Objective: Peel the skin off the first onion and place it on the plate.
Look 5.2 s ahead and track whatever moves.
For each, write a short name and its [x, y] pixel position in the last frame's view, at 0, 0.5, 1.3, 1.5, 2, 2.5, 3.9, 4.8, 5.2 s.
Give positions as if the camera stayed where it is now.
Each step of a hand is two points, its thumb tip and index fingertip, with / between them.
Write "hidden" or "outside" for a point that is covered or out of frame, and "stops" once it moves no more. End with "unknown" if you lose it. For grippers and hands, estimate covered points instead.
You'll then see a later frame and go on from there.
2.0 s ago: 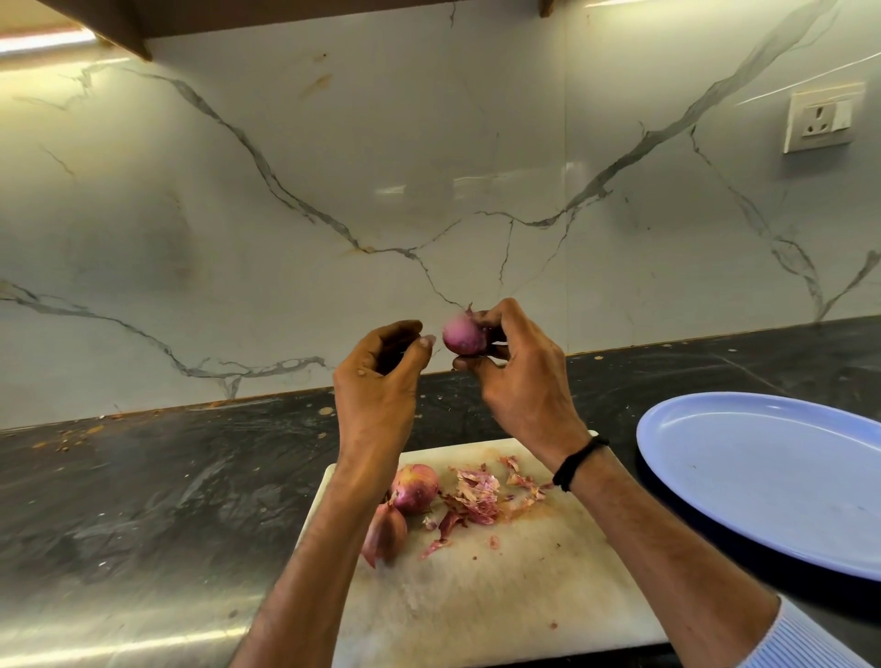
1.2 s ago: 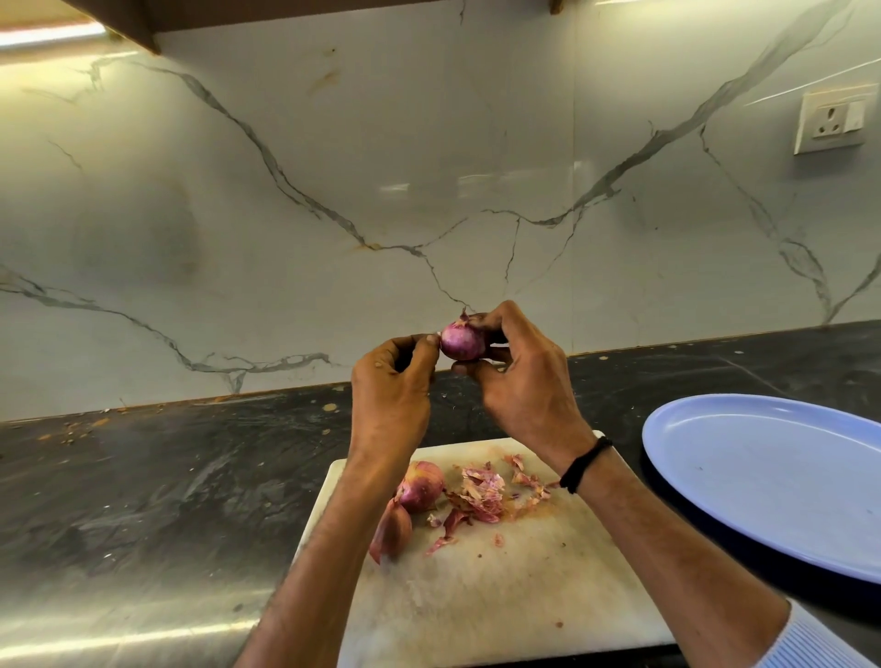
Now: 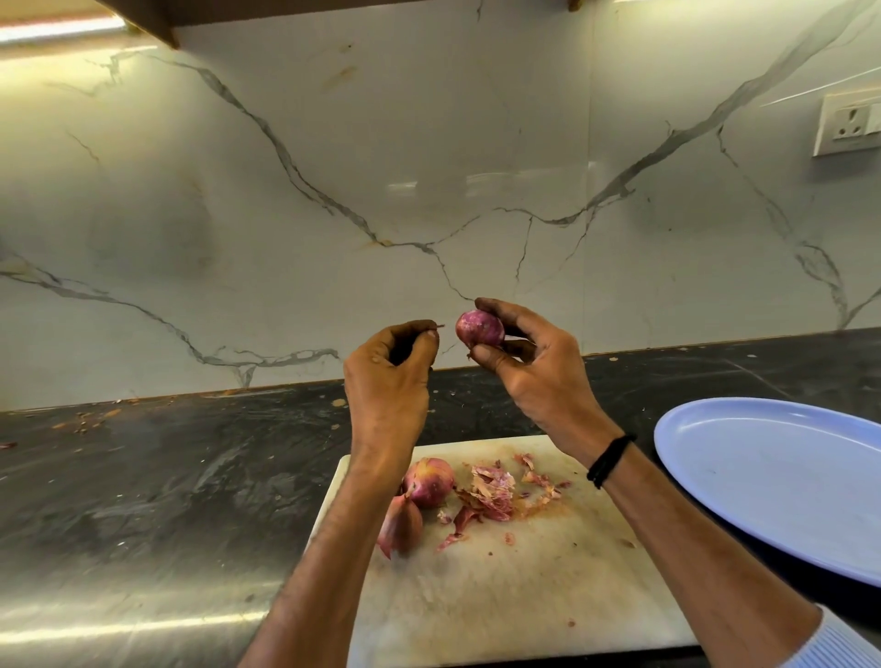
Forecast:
left hand: [430, 333]/[433, 319] [414, 321]/[433, 332] [467, 340]/[457, 316] [465, 341]/[453, 321] [463, 348]/[454, 326] [479, 341]/[468, 320] [445, 334]/[448, 333] [465, 336]/[457, 315] [460, 338]/[450, 320]
right hand: [473, 355]/[478, 303] [479, 352]/[484, 299] [466, 367]/[471, 313] [464, 370]/[467, 317] [469, 371]/[468, 318] [472, 366]/[472, 316] [483, 352]/[487, 301] [477, 352]/[487, 304] [479, 361]/[479, 312]

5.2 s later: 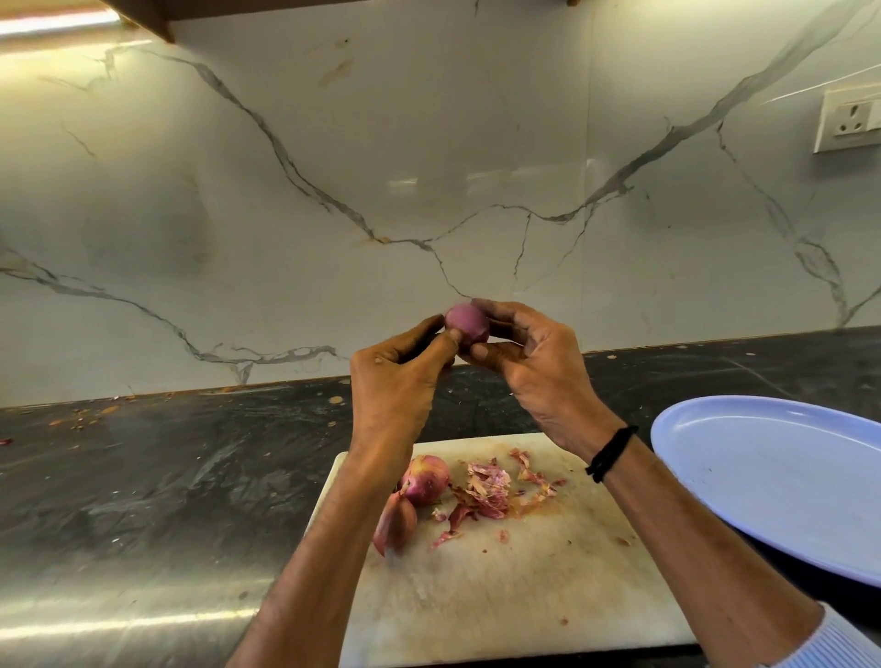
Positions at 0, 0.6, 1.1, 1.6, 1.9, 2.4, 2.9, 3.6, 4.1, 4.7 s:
small purple onion: [467, 324] [465, 336] [464, 344] [471, 331] [469, 334] [463, 342] [466, 333] [477, 325] [477, 329] [477, 335]
left hand: [454, 335]/[445, 317] [459, 342]/[451, 332] [459, 353]/[454, 340] [464, 343]/[452, 327] [462, 340]/[459, 327] [461, 343]/[456, 337] [440, 346]/[450, 352] [435, 339]/[443, 330] [461, 333]/[453, 321] [458, 343]/[454, 328]
right hand: [474, 358]/[474, 309] [471, 367]/[470, 322] [470, 372]/[466, 329] [479, 360]/[478, 318] [478, 362]/[477, 319] [474, 371]/[466, 331] [477, 365]/[471, 320] [477, 351]/[481, 307] [477, 356]/[478, 308] [479, 363]/[470, 314]

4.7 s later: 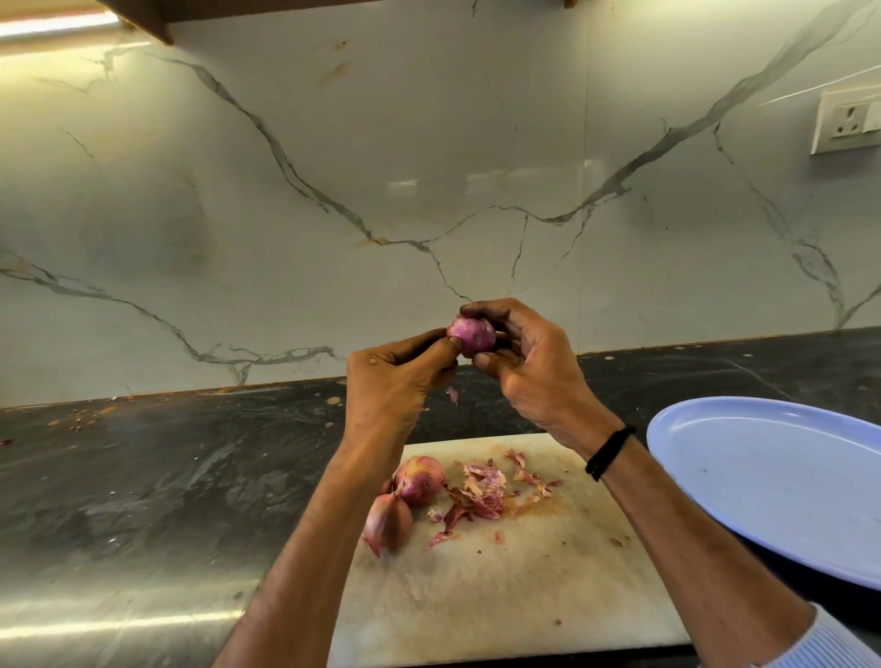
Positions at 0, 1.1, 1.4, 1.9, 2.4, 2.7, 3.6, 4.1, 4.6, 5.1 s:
left hand: [453, 344]/[449, 329] [462, 341]/[448, 328] [454, 339]/[446, 325] [443, 336]/[447, 330] [426, 340]/[431, 326] [453, 330]/[447, 324] [456, 349]/[451, 340] [446, 342]/[445, 330] [442, 345]/[440, 334] [451, 341]/[454, 310]
right hand: [474, 364]/[465, 315] [468, 357]/[476, 310] [463, 362]/[472, 317] [468, 361]/[473, 311] [477, 355]/[479, 307] [476, 348]/[477, 307] [471, 363]/[467, 321] [471, 358]/[469, 317] [465, 364]/[464, 321] [492, 332]/[477, 309]

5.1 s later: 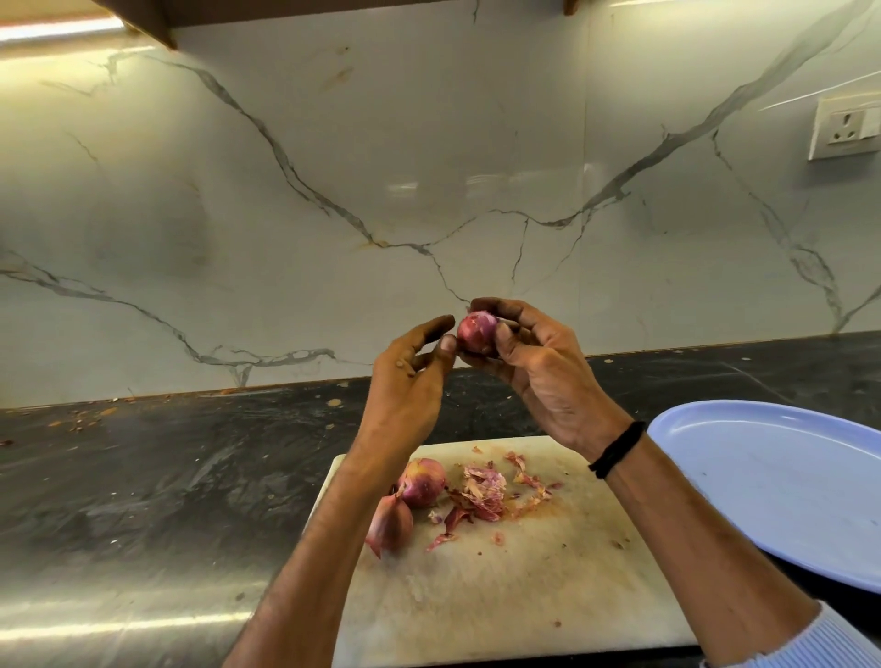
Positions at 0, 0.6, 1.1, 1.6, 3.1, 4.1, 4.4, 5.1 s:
small purple onion: [479, 332] [461, 330] [452, 335] [450, 344] [447, 342] [445, 338] [437, 329] [449, 344]
left hand: [452, 344]/[455, 313] [459, 349]/[449, 304] [457, 361]/[449, 308] [458, 369]/[448, 321] [456, 360]/[446, 314] [453, 357]/[442, 309] [437, 347]/[426, 306] [448, 354]/[440, 314]
right hand: [493, 335]/[478, 312] [484, 336]/[484, 316] [474, 343]/[477, 326] [474, 351]/[472, 341] [468, 357]/[476, 341] [480, 342]/[476, 342] [468, 343]/[490, 335] [459, 364]/[465, 321]

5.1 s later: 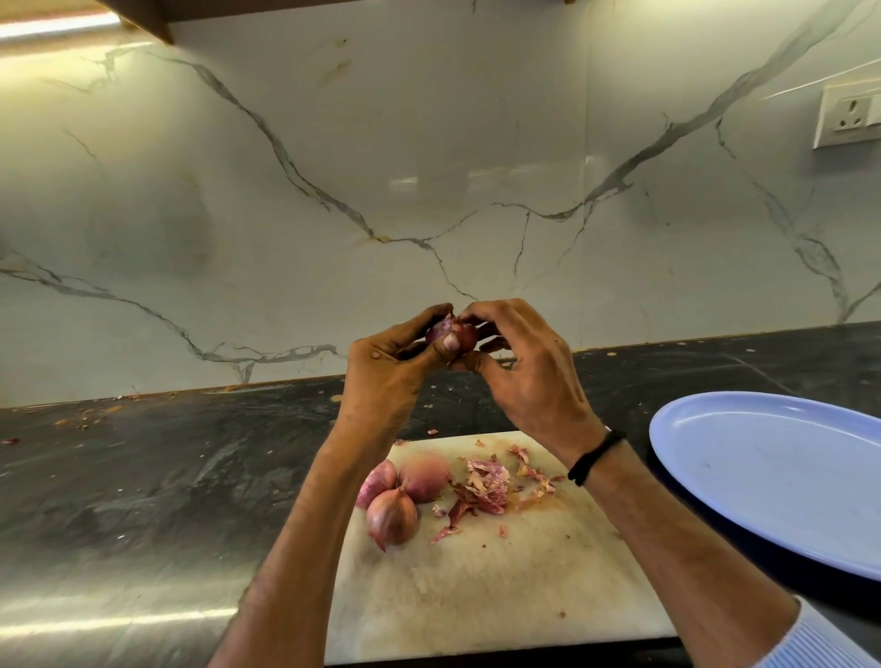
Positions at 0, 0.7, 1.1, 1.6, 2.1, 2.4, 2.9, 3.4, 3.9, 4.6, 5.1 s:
left hand: [451, 348]/[443, 307] [448, 346]/[445, 311] [452, 347]/[449, 315] [443, 339]/[446, 310] [435, 331]/[438, 304] [424, 325]/[439, 310] [431, 330]/[447, 318] [420, 323]/[441, 318] [433, 331]/[441, 313] [428, 326]/[441, 312] [440, 336]/[451, 317]
right hand: [462, 358]/[467, 314] [461, 360]/[471, 326] [465, 361]/[468, 322] [456, 354]/[477, 337] [496, 326]/[493, 295] [455, 359]/[465, 313] [454, 365]/[463, 327] [464, 346]/[470, 306] [472, 340]/[472, 328] [471, 334]/[474, 314] [478, 336]/[483, 321]

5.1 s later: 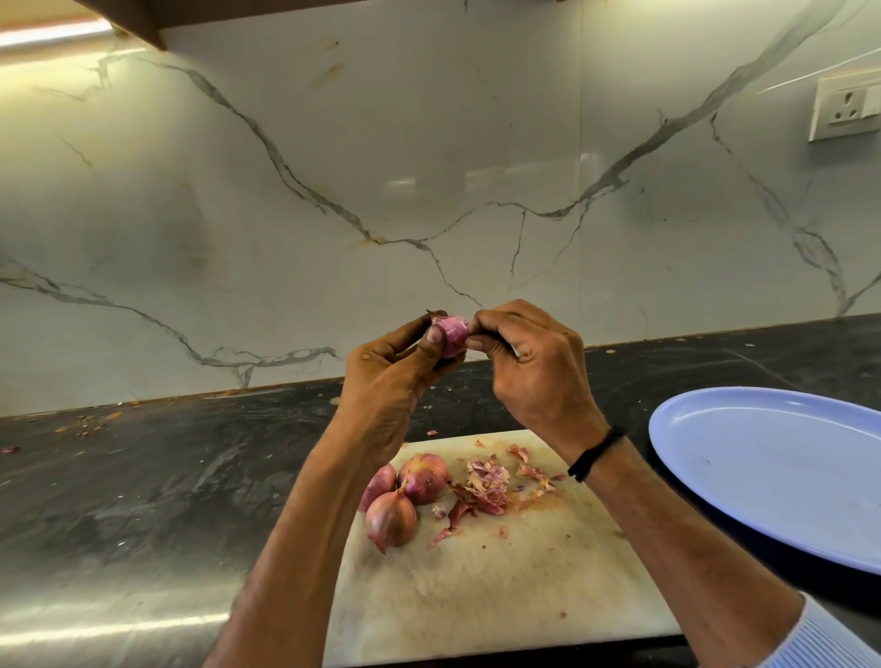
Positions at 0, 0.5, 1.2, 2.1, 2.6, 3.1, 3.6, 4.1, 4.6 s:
small purple onion: [449, 336] [428, 325] [449, 330] [450, 329] [449, 327] [453, 325] [438, 327] [457, 347] [448, 331]
left hand: [436, 337]/[446, 317] [415, 324]/[424, 314] [438, 334]/[441, 320] [439, 339]/[441, 318] [436, 337]/[440, 317] [446, 336]/[439, 307] [443, 331]/[422, 306] [463, 354]/[449, 322] [426, 328]/[440, 327]
right hand: [474, 336]/[478, 321] [490, 340]/[481, 331] [462, 351]/[473, 317] [465, 340]/[481, 316] [475, 327]/[484, 298] [481, 333]/[482, 325] [484, 330]/[495, 318] [471, 330]/[479, 323] [488, 337]/[475, 304]

